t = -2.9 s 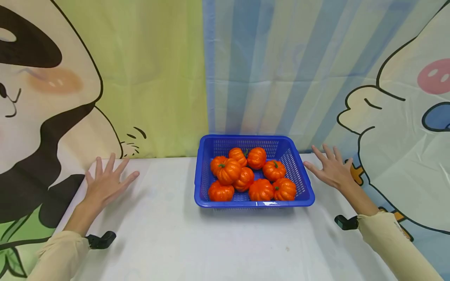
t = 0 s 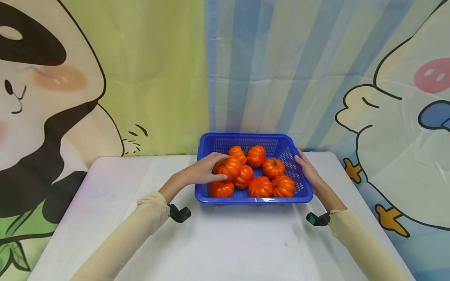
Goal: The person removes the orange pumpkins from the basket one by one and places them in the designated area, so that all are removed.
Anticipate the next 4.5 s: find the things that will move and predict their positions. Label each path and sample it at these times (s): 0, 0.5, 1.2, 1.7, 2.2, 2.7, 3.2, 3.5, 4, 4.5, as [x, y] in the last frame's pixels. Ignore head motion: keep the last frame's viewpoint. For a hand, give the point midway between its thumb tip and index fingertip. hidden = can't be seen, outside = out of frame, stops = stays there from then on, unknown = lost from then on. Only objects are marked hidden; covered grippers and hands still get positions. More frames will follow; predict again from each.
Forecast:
small orange pumpkin: [229, 168] [230, 166] [232, 167] [231, 164] [231, 163] [229, 161] [227, 158] [215, 158] [156, 166] [126, 172]
left hand: [227, 167] [231, 167] [234, 169] [235, 165] [234, 163] [229, 161] [227, 158] [213, 157] [154, 166] [122, 172]

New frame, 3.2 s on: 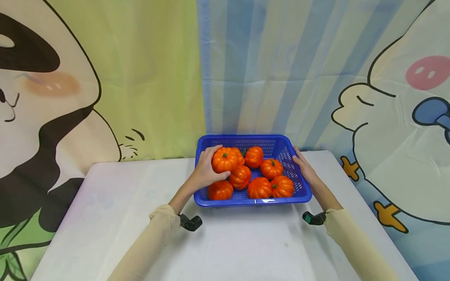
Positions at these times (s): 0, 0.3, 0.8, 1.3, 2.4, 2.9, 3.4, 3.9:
small orange pumpkin: [225, 160] [213, 161] [154, 170] [124, 177] [115, 181] stops
left hand: [225, 159] [211, 159] [152, 170] [120, 177] [110, 182] [110, 180] [120, 176] [143, 177]

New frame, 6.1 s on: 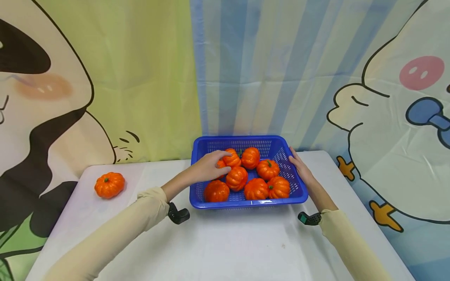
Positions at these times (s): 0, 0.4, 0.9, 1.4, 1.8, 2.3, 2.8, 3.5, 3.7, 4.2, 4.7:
small orange pumpkin: [232, 158] [232, 158] [232, 158] [233, 158] [233, 158] [232, 155] [209, 142] [169, 153] [163, 157] [153, 170] [149, 177]
left hand: [229, 163] [232, 146] [235, 153] [236, 157] [236, 158] [234, 153] [209, 140] [166, 151] [159, 156] [151, 169] [147, 177]

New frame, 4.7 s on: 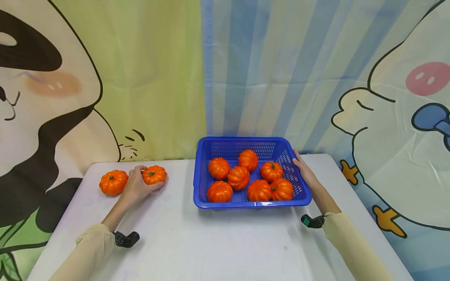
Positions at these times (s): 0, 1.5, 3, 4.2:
left hand: [151, 176] [162, 174] [198, 187] [237, 156]

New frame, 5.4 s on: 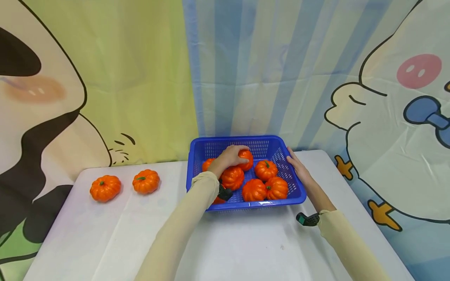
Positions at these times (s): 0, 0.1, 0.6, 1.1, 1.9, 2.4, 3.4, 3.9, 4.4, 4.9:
small orange pumpkin: [244, 160] [244, 160] [240, 147] [173, 145] [160, 164] [162, 165] [162, 170] [166, 171] [166, 175] [177, 179]
left hand: [248, 155] [248, 155] [239, 141] [166, 140] [152, 161] [154, 161] [151, 161] [158, 166] [161, 174] [176, 178]

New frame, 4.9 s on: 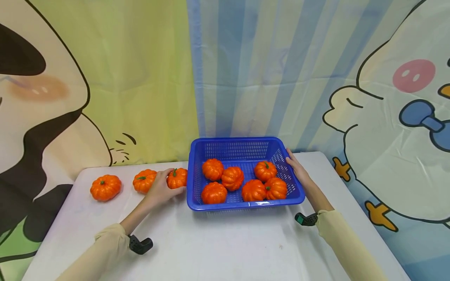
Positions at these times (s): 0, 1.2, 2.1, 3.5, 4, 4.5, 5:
small orange pumpkin: [233, 178] [233, 178] [233, 178] [228, 160] [150, 161] [96, 192] [87, 196]
left hand: [177, 178] [176, 169] [208, 174] [233, 158] [148, 156] [90, 188] [80, 193]

